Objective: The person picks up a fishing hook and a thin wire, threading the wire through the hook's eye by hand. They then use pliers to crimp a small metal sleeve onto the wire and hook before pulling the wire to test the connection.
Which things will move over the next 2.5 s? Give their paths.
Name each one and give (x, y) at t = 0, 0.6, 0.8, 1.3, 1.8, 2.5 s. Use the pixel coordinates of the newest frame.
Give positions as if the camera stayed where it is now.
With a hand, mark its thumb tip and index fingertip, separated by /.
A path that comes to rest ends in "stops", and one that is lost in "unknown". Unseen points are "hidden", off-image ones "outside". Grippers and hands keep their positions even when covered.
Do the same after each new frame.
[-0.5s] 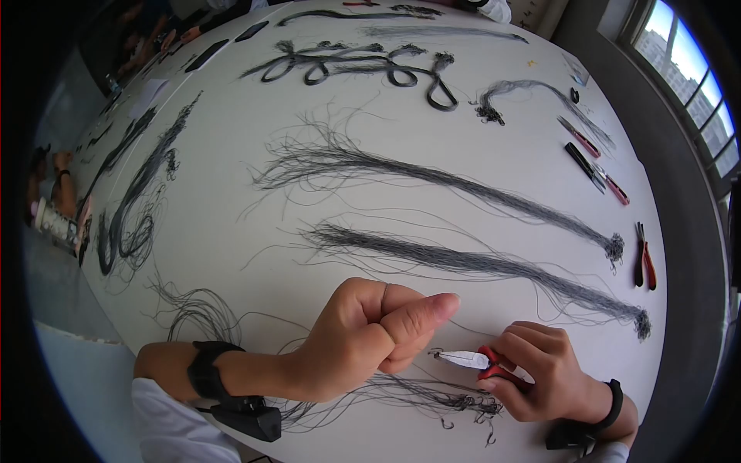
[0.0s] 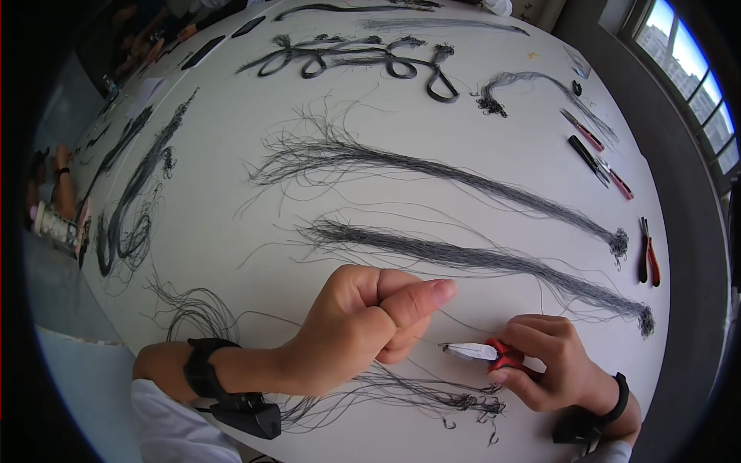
red-handled pliers with silver jaws: (492, 354) (492, 352) (490, 357) (481, 369) (479, 351) (468, 355)
thin wire with fishing hook: (441, 346) (441, 345) (438, 351) (425, 366) (429, 341) hidden
left hand: (440, 286)/(376, 335) (415, 237)/(363, 336) (428, 248)/(363, 331) (412, 231)/(360, 306) (415, 238)/(359, 308) (437, 259)/(373, 327)
right hand: (488, 377)/(498, 349) (488, 375)/(500, 351) (486, 377)/(498, 353) (478, 385)/(494, 357) (483, 369)/(492, 339) (479, 365)/(469, 329)

